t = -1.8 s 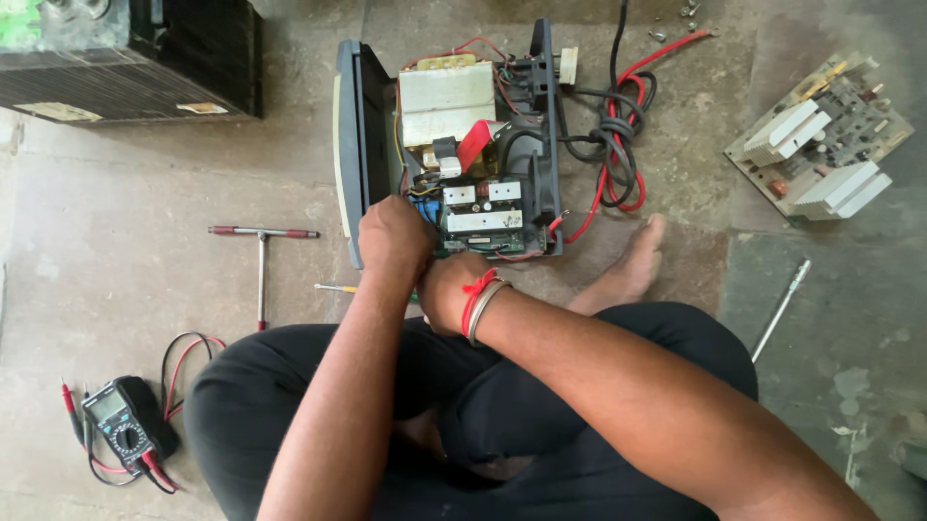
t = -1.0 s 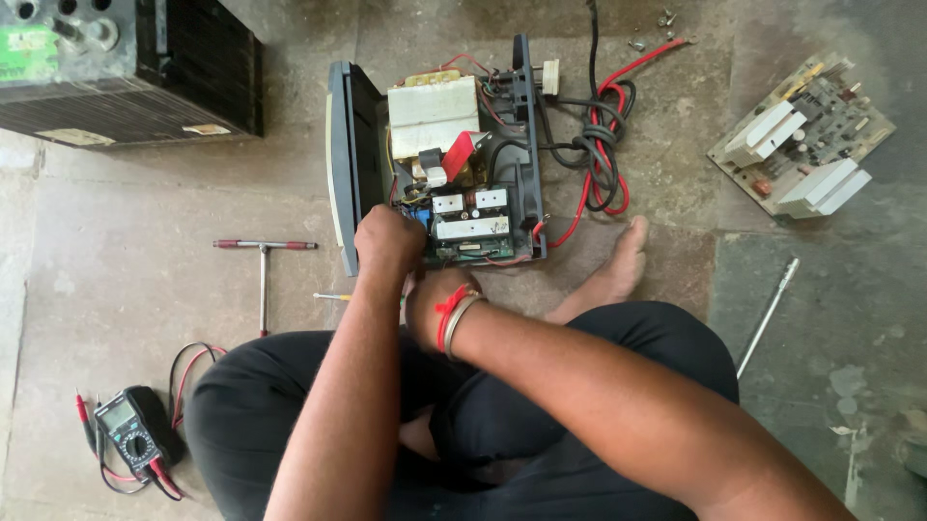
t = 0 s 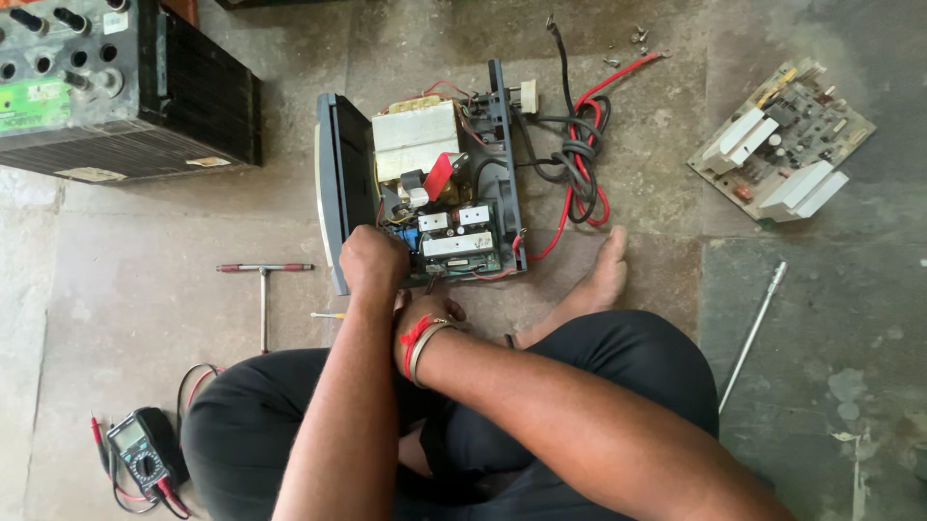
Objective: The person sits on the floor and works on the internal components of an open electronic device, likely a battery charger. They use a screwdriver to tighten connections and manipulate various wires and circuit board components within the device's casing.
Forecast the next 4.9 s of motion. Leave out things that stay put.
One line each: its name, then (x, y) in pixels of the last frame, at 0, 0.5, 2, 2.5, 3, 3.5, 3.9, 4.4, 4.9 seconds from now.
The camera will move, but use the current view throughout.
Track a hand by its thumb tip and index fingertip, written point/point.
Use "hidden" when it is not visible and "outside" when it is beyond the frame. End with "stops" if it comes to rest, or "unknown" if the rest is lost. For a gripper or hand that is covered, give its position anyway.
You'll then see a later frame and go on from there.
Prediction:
left hand: (388, 239)/(380, 245) (394, 241)/(389, 242) (354, 241)/(356, 224) (324, 227)/(295, 190) (356, 276)/(295, 200) (372, 260)/(349, 192) (374, 267)/(378, 205) (400, 261)/(360, 181) (374, 240)/(384, 204)
right hand: (416, 351)/(395, 317) (406, 345)/(398, 329) (411, 394)/(391, 344) (421, 350)/(406, 301) (419, 366)/(408, 324) (421, 355)/(413, 313) (426, 369)/(420, 325) (428, 348)/(420, 294) (436, 333)/(426, 296)

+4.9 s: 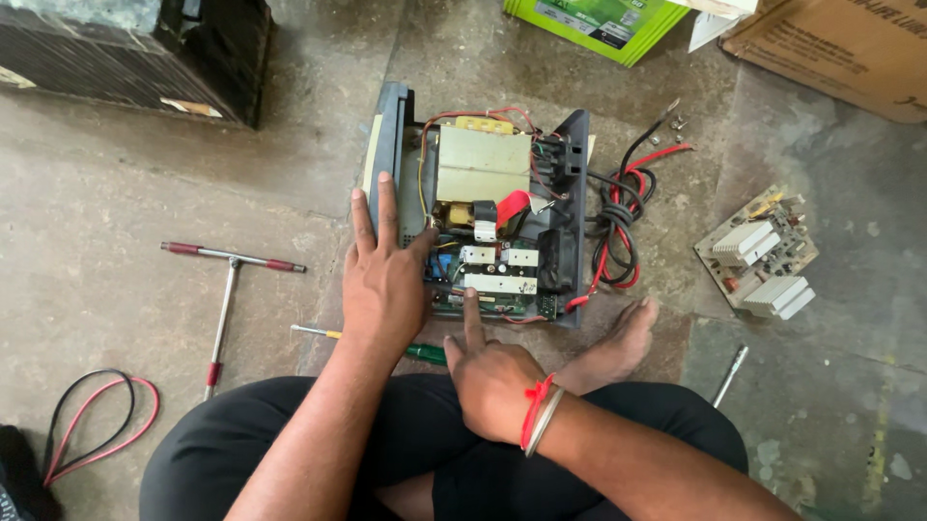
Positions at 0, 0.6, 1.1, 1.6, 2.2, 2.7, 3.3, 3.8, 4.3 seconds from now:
thick red power cable: (587, 297) (587, 297) (587, 297) (592, 280) (599, 270) (527, 276) (534, 288) (543, 301) (546, 305)
left hand: (414, 265)/(436, 227) (419, 262)/(431, 209) (416, 251)/(427, 209) (462, 263)/(455, 221) (467, 278)/(477, 270) (481, 283)/(483, 284) (491, 293)/(498, 280) (490, 306)/(503, 264) (489, 311)/(513, 261)
right hand: (472, 383)/(454, 337) (456, 372)/(451, 343) (446, 396)/(452, 334) (601, 309)/(607, 305) (515, 304)/(513, 288) (505, 295)/(514, 287) (567, 242)/(565, 239) (707, 158)/(711, 151) (706, 124)/(718, 120)

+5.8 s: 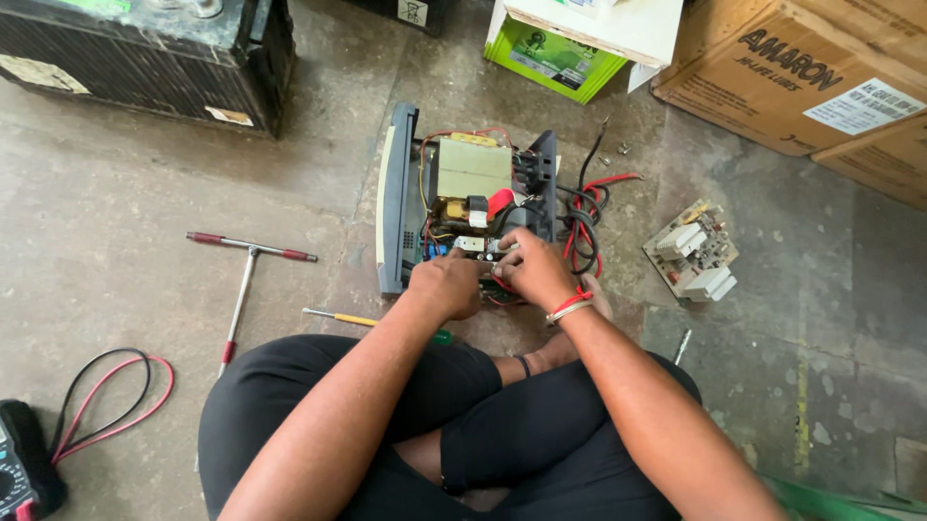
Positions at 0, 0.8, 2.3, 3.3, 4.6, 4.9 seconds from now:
left hand: (472, 289)/(490, 268) (509, 287)/(514, 290) (505, 286)/(503, 292) (505, 286)/(506, 291) (509, 286)/(500, 290) (444, 321)/(443, 324)
right hand: (498, 269)/(503, 249) (503, 267)/(497, 260) (491, 266)/(503, 262) (492, 270)/(498, 264) (487, 264)/(506, 261) (505, 258)/(521, 266)

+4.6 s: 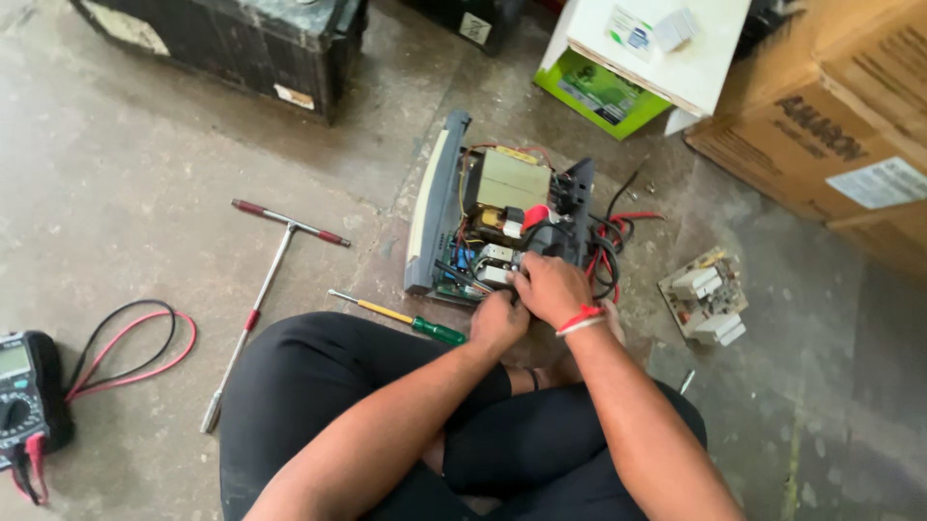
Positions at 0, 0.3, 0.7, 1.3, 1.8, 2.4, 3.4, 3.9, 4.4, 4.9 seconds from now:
green-handled screwdriver with yellow shaft: (400, 317) (400, 317) (478, 320) (584, 247) (572, 246) (573, 244) (590, 247) (574, 258) stops
left hand: (525, 299)/(515, 303) (457, 326)/(455, 329) (463, 312)/(463, 296) (541, 269)/(532, 267) (534, 265)/(531, 260) (537, 266)/(533, 261) (538, 271)/(540, 254) (539, 274)/(530, 260) (544, 267)/(538, 257) (536, 270)/(528, 260)
right hand: (508, 273)/(526, 273) (527, 268)/(540, 279) (569, 282)/(569, 280) (597, 257)/(615, 227) (581, 256)/(602, 219) (580, 256)/(603, 222) (588, 254)/(607, 209) (564, 252)/(591, 209) (586, 247)/(599, 210) (564, 254)/(583, 225)

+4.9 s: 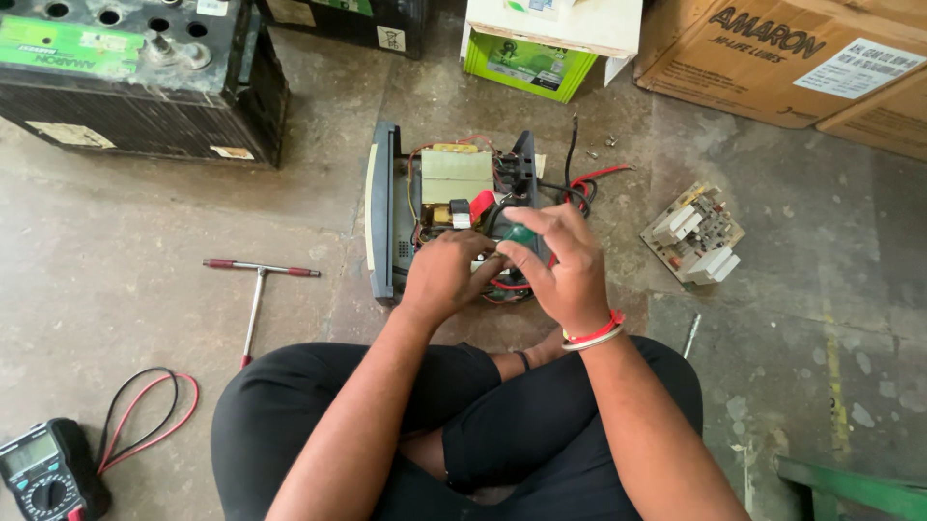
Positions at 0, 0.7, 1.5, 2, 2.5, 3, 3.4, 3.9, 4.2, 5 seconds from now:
left hand: (497, 262)/(489, 254) (502, 260)/(494, 253) (496, 264)/(489, 255) (496, 259)/(492, 249) (494, 260)/(495, 234) (496, 259)/(491, 253) (489, 260)/(485, 249) (487, 261)/(480, 260) (486, 263)/(479, 260) (488, 265)/(487, 257)
right hand: (505, 244)/(514, 210) (503, 240)/(505, 203) (498, 246)/(504, 204) (493, 234)/(503, 189) (503, 236)/(492, 197) (498, 230)/(496, 198) (491, 249)/(495, 203) (491, 247)/(489, 196) (498, 257)/(481, 219) (502, 241)/(493, 201)

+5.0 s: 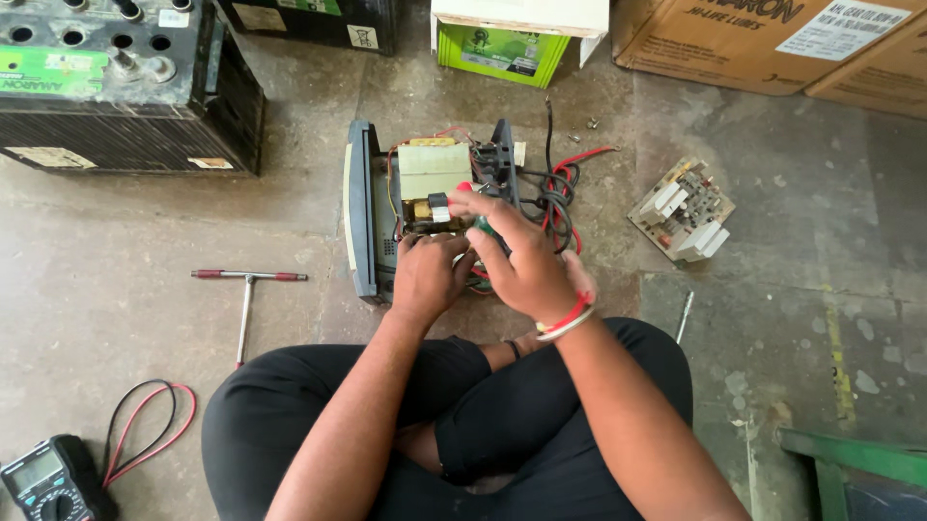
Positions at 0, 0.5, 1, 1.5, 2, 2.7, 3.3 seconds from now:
green-handled screwdriver with yellow shaft: (482, 229) (467, 217) hidden hidden hidden hidden hidden
left hand: (472, 256)/(471, 248) (480, 250)/(471, 215) (484, 227)/(479, 195) (466, 207)/(479, 180) (520, 238)/(498, 189) (518, 227)/(509, 192) (500, 234)/(497, 203)
right hand: (473, 232)/(460, 193) (468, 218)/(460, 191) (389, 216)/(408, 167) (410, 208)/(427, 159) (420, 197)/(437, 160) (414, 205)/(433, 162) (408, 211)/(424, 166)

